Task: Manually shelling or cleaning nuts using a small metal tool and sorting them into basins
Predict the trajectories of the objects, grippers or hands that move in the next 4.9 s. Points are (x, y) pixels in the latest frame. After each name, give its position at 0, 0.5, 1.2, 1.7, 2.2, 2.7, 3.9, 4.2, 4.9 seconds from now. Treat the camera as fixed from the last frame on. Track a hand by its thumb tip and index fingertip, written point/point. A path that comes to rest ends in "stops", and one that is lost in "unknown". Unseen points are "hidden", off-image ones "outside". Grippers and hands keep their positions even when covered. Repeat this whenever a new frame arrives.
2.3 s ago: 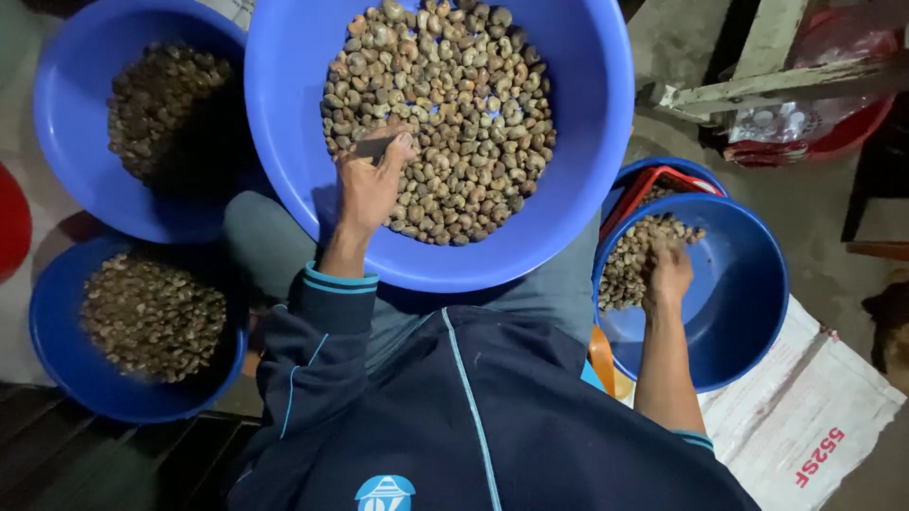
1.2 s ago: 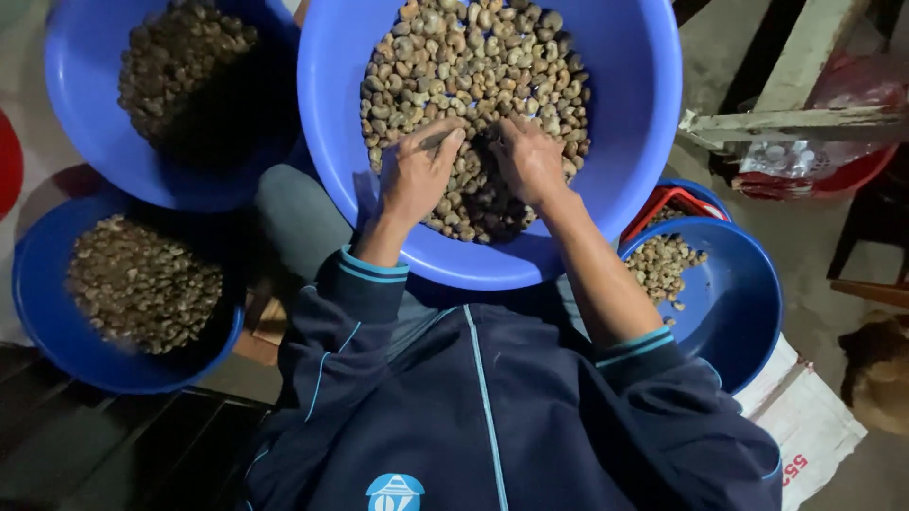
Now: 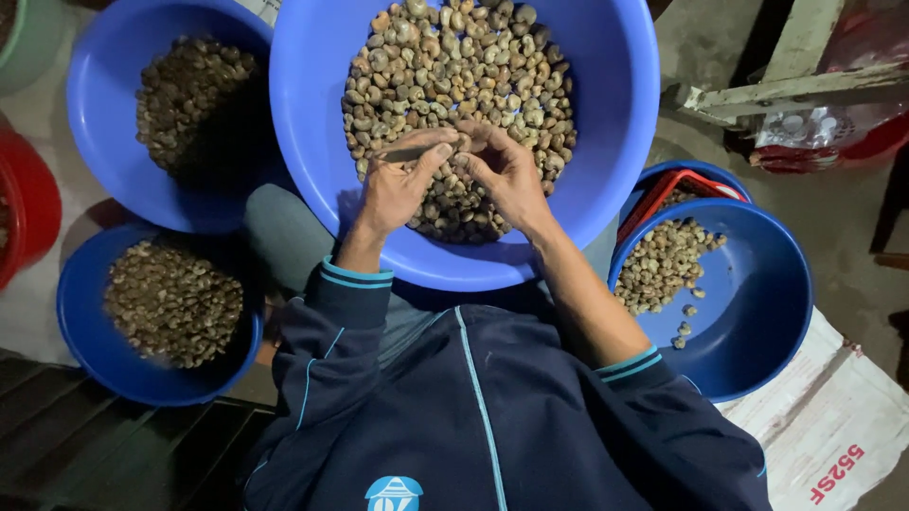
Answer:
small flat metal blade: (408, 153) (407, 157) (406, 157) (408, 157) (411, 160) (408, 156) (339, 133) (338, 138) (366, 145)
left hand: (446, 148)/(456, 137) (448, 146)/(460, 138) (447, 148)/(459, 140) (444, 146)/(456, 137) (446, 146)/(462, 133) (445, 149)/(461, 131) (371, 130)/(375, 111) (366, 138)/(373, 118) (405, 140)/(414, 124)
right hand: (464, 156)/(465, 126) (458, 160)/(461, 133) (465, 155)/(459, 131) (471, 154)/(460, 134) (481, 151)/(465, 133) (478, 148)/(460, 131) (687, 267)/(685, 257) (676, 286)/(662, 286) (706, 198)/(720, 172)

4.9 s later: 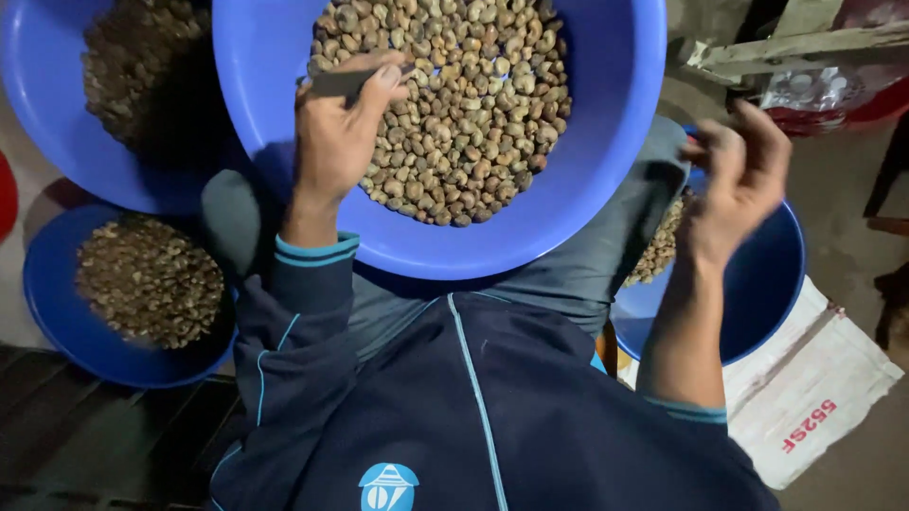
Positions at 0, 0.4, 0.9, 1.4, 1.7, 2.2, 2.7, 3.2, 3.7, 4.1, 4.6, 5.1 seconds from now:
small flat metal blade: (345, 82) (345, 97) (349, 98) (358, 105) (353, 107) (361, 111) (356, 109) (355, 109) (360, 113) (359, 115) (344, 96) (357, 99)
cashew nut: hidden hidden (429, 94) (427, 87) (425, 89) (425, 89) (424, 97) (424, 93) (425, 99) (428, 100) (591, 86) hidden
left hand: (390, 75)/(399, 56) (378, 87)/(381, 66) (389, 89)/(395, 68) (402, 98)/(410, 77) (400, 98)/(408, 76) (407, 102)/(421, 87) (404, 96)/(417, 81) (404, 101)/(415, 79) (410, 101)/(424, 85) (413, 100)/(424, 85) (386, 90)/(391, 67) (386, 95)/(393, 79)
right hand: (727, 135)/(745, 105) (522, 84)/(526, 67) (437, 102)/(431, 83) (436, 97)/(427, 65) (428, 113)/(427, 66) (426, 114)/(433, 70) (418, 109)/(421, 70) (423, 107)/(424, 63) (428, 107)/(432, 70) (429, 107)/(425, 73) (574, 100)/(588, 59) (697, 234)/(712, 231)

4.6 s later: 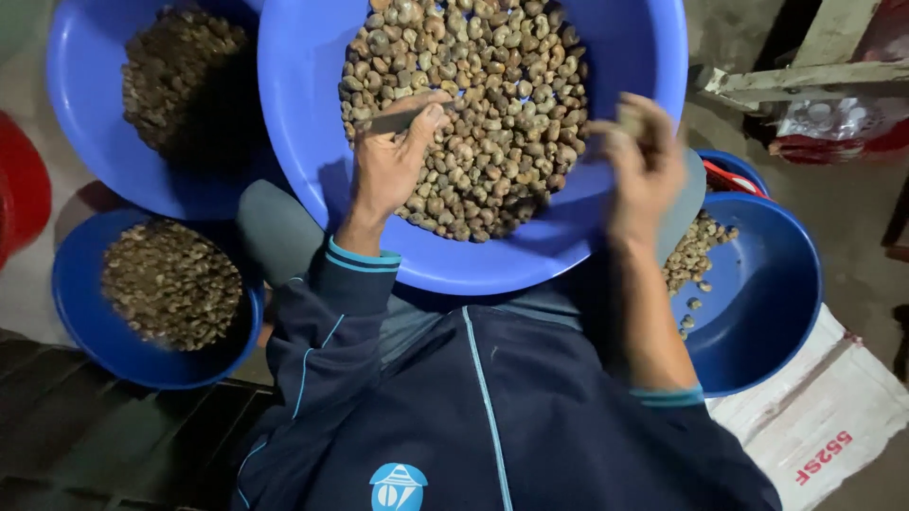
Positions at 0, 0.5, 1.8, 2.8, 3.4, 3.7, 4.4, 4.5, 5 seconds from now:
small flat metal blade: (395, 122) (403, 124) (407, 125) (411, 135) stops
left hand: (434, 118)/(439, 97) (430, 122)/(438, 107) (438, 123)/(443, 104) (455, 132)/(463, 116) stops
right hand: (612, 134)/(627, 98) (717, 264)/(731, 261) (501, 164)/(504, 140) (469, 144)/(470, 103) (469, 144)/(472, 108) (478, 135)/(477, 100) (474, 146)/(480, 111) stops

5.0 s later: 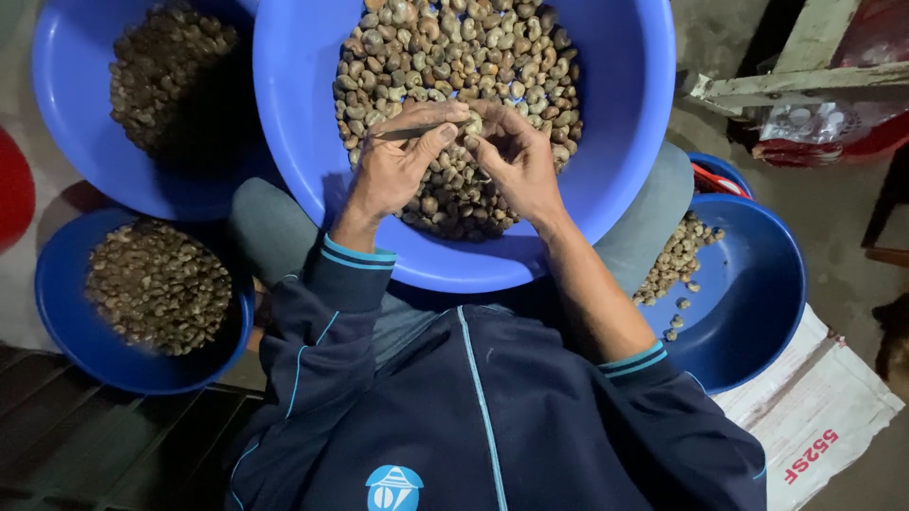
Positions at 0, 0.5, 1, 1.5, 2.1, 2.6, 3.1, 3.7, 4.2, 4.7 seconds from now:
small flat metal blade: (408, 133) (435, 147) (429, 145) (415, 131) (414, 127) (419, 133) (407, 129) (413, 133) (415, 140) (418, 141)
cashew nut: (472, 125) (478, 132) (479, 130) (727, 179) hidden hidden hidden hidden hidden hidden
cashew nut: hidden hidden hidden hidden hidden hidden (492, 144) (473, 121) (475, 124) (469, 131)
left hand: (452, 127)/(465, 115) (466, 137)/(476, 123) (467, 134)/(476, 116) (445, 123)/(450, 107) (439, 125)/(446, 108) (437, 126)/(442, 115) (438, 126)/(447, 109) (454, 136)/(465, 122) (460, 143)/(469, 127) (461, 144)/(469, 126)
right hand: (475, 138)/(476, 109) (491, 133)/(467, 119) (490, 129)/(467, 104) (733, 186)/(731, 165) (739, 216)/(753, 195) (552, 159)/(549, 138) (490, 148)/(497, 131) (474, 143)/(470, 99) (476, 146)/(471, 103) (467, 151)/(469, 105)

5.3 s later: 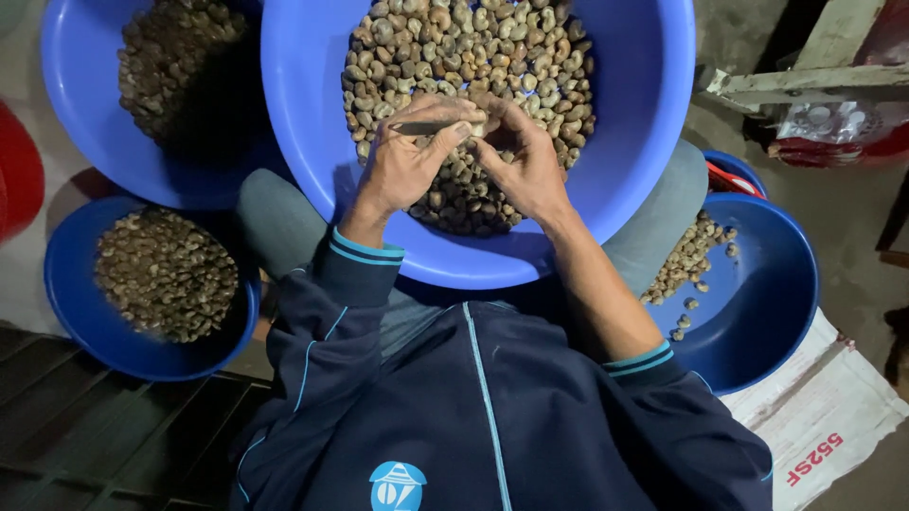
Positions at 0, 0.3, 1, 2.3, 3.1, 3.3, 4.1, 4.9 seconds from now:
small flat metal blade: (422, 128) (422, 128) (433, 132) (421, 131) (403, 111) (405, 110) (421, 118) (412, 116)
cashew nut: (477, 126) (474, 126) (480, 128) (487, 111) (659, 156) (735, 210) hidden hidden
left hand: (467, 131)/(477, 118) (464, 130)/(473, 116) (469, 136)/(476, 121) (468, 134)/(477, 117) (440, 105)/(446, 90) (438, 105)/(440, 87) (443, 118)/(450, 108) (440, 116)/(446, 98)
right hand: (475, 146)/(477, 98) (467, 144)/(472, 105) (476, 143)/(482, 96) (486, 135)/(482, 94) (637, 170)/(665, 130) (737, 203)/(747, 193) (663, 150)/(681, 119) (469, 136)/(464, 117)

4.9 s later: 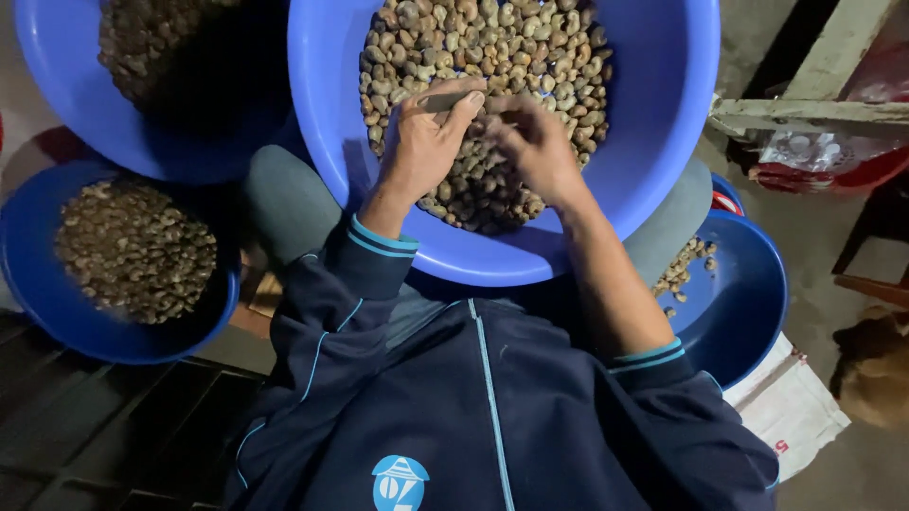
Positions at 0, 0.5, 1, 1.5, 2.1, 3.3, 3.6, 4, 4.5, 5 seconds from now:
left hand: (474, 104)/(481, 85) (487, 112)/(498, 94) (491, 116)/(501, 100) (487, 112)/(496, 92) (487, 112)/(496, 92) (494, 121)/(504, 102) (494, 125)/(505, 112) (494, 123)/(503, 112) (495, 108)/(506, 101) (496, 122)/(507, 109)
right hand: (496, 127)/(490, 107) (509, 129)/(510, 92) (510, 124)/(507, 91) (514, 124)/(511, 83) (499, 128)/(510, 86) (502, 128)/(510, 86) (499, 127)/(509, 86) (501, 129)/(509, 88) (503, 129)/(506, 99) (519, 120)/(507, 88)

